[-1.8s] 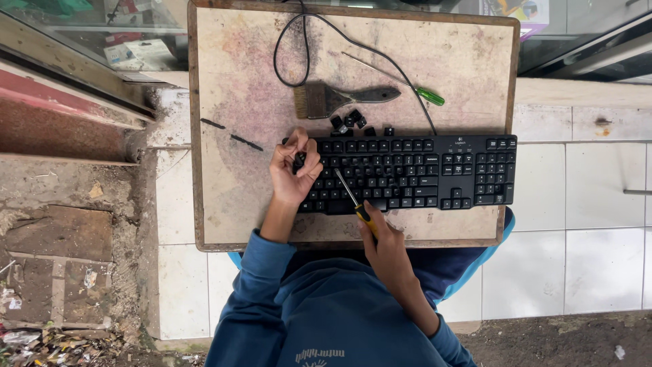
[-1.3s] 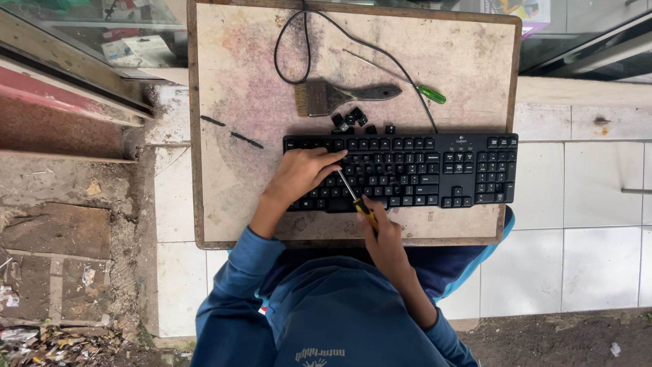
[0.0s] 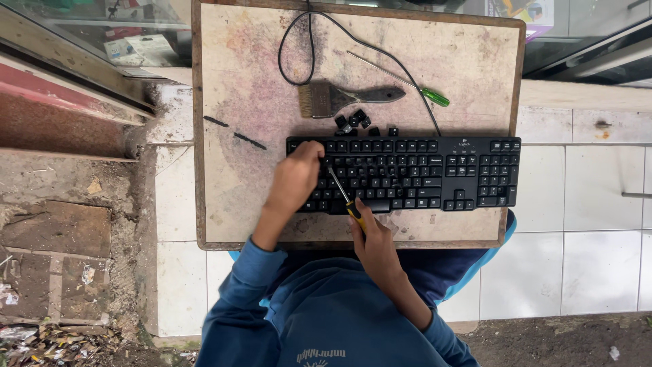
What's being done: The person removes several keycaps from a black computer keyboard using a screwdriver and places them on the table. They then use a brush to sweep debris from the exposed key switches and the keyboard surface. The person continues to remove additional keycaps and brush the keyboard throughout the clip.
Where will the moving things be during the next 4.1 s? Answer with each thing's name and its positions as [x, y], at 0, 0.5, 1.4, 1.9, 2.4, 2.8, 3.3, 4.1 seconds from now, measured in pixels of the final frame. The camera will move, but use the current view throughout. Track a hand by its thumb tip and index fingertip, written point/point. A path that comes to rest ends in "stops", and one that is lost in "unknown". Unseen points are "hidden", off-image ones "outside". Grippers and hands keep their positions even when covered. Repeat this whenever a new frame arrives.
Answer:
yellow and black screwdriver: [348, 202] [349, 202] [380, 211] [467, 172] [455, 178] [451, 173] [387, 211] [388, 206]
left hand: [315, 158]/[323, 156] [342, 160]/[325, 157] [270, 112]/[263, 120] [278, 117]/[272, 118] [284, 117]/[271, 115] [285, 118]/[277, 104] [353, 165]/[356, 153] [381, 167]/[389, 157]
right hand: [351, 222]/[353, 204] [354, 220]/[355, 203] [388, 231]/[386, 213] [465, 193]/[465, 184] [453, 196]/[456, 189] [453, 191]/[456, 183] [386, 230]/[394, 218] [385, 225]/[390, 217]

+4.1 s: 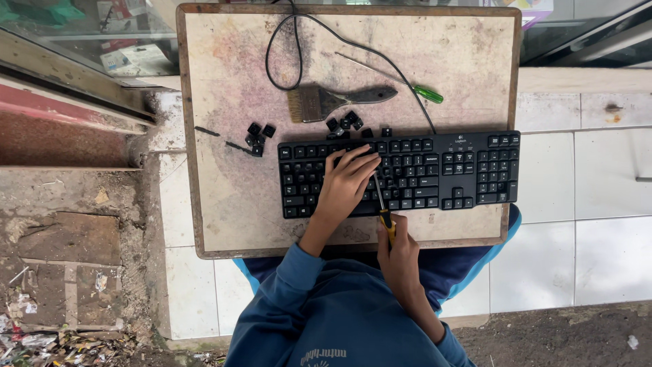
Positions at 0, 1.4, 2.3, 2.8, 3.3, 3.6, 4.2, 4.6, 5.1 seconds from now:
yellow and black screwdriver: [383, 209] [401, 209] [400, 205] [402, 205] [401, 207] [400, 207] [409, 204] [457, 139] [439, 118]
dark-handled paintbrush: [335, 100] [335, 100] [335, 100] [335, 100] [335, 100] [335, 100] [335, 100] [335, 99] [356, 118]
single black keycap: hidden hidden hidden hidden [347, 140] [320, 133] [315, 136] stops
left hand: [373, 170]/[380, 160] [376, 170]/[386, 157] [383, 164]/[390, 158] [383, 165]/[387, 160] [348, 142]/[349, 133] [323, 133]/[322, 125] [314, 124]/[328, 106] [319, 118]/[316, 90] [336, 147]/[327, 132]
right hand: [381, 228]/[385, 220] [403, 229]/[410, 212] [401, 223]/[406, 207] [408, 220]/[406, 207] [407, 225]/[407, 209] [407, 225]/[407, 209] [415, 224]/[415, 209] [467, 159]/[469, 137] [417, 154]/[432, 137]

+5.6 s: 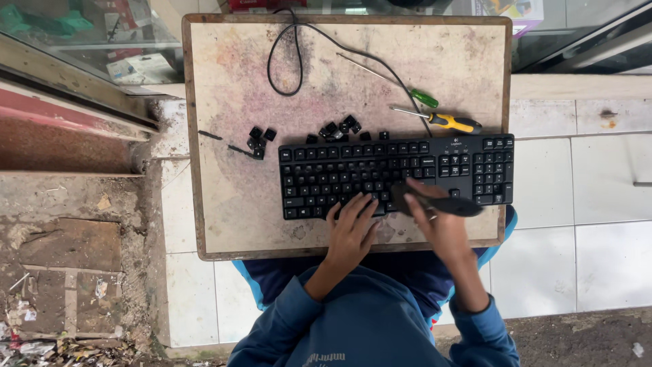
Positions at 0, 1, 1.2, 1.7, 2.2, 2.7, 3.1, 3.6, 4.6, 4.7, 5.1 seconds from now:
dark-handled paintbrush: [430, 202] [394, 188] [373, 177] [370, 196] [388, 172] [356, 171] [302, 164] [299, 187] [374, 184] [383, 181] [277, 185]
left hand: [379, 221]/[378, 202] [369, 221]/[371, 206] [370, 219]/[370, 205] [371, 220]/[371, 207] [370, 220]/[371, 205] [364, 219]/[352, 198] [359, 222]/[349, 207] [307, 195]/[274, 182] [325, 197]/[272, 183] stops
right hand: [407, 199]/[408, 182] [375, 184]/[373, 183] [362, 166]/[366, 166] [367, 183]/[359, 175] [373, 170]/[368, 161] [346, 173]/[343, 169] [280, 180]/[272, 169] [298, 183]/[297, 182] [363, 186]/[357, 175] [378, 181]/[370, 172] [281, 181]/[270, 178]

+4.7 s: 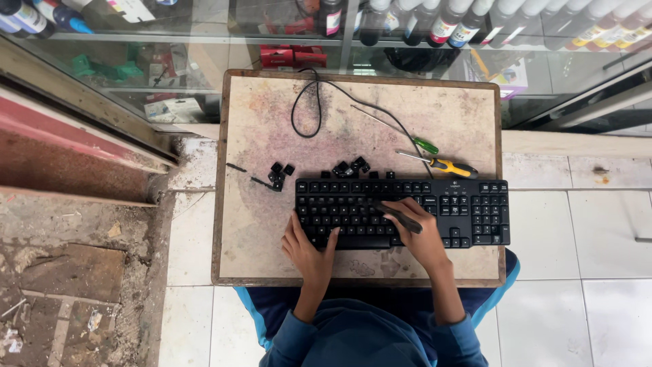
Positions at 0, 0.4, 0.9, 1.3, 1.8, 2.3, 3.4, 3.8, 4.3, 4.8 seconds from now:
dark-handled paintbrush: [392, 213] [298, 212] [376, 205] [298, 200] [426, 214] [395, 218] [322, 182] [306, 207] [308, 206] [319, 214]
right hand: [388, 212]/[381, 204] [302, 209]/[292, 205] [374, 207]/[369, 201] [295, 205]/[292, 195] [415, 209]/[409, 201] [386, 210]/[378, 203] [305, 193]/[316, 200] [308, 196]/[306, 195] [313, 206]/[317, 205] [317, 201]/[317, 189]

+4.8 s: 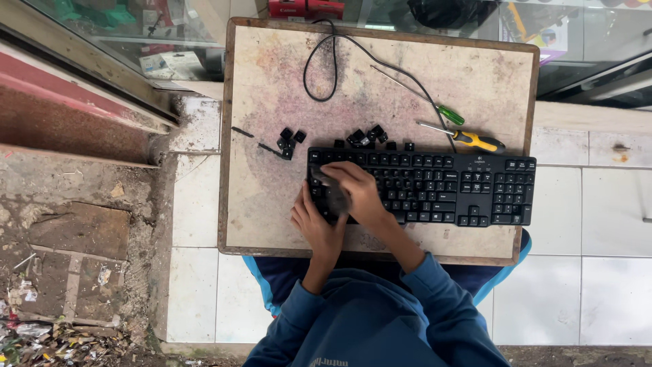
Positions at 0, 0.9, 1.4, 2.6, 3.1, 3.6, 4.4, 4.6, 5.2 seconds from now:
dark-handled paintbrush: [331, 189] [338, 174] [442, 222] [397, 196] [425, 183] [318, 180] [325, 183] [356, 176] [360, 183]
right hand: [329, 174]/[329, 161] [322, 176]/[311, 169] [428, 217]/[432, 215] [386, 189]/[392, 187] [412, 180]/[415, 177] [316, 174]/[309, 172] [339, 173]/[326, 174] [345, 176]/[347, 171] [357, 179]/[356, 178]

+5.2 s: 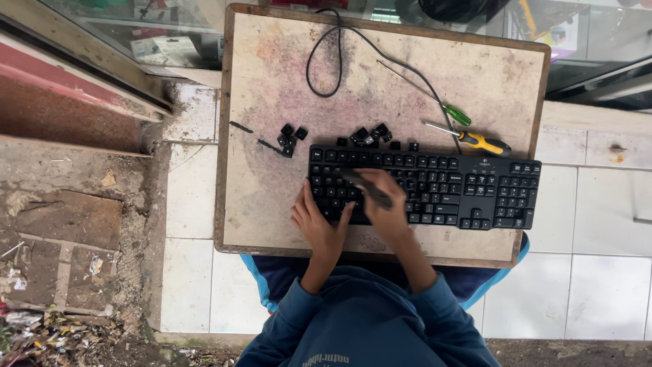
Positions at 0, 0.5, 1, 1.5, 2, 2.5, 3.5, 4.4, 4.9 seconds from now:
dark-handled paintbrush: [364, 186] [402, 155] [360, 152] [344, 175] [345, 174] [397, 193] [324, 191] [346, 190] [355, 183]
right hand: [361, 181]/[360, 180] [398, 166]/[406, 141] [349, 161]/[348, 157] [339, 174]/[337, 170] [330, 176]/[323, 171] [378, 179]/[387, 178] [305, 171]/[314, 175] [322, 189]/[322, 182] [333, 180]/[350, 176]

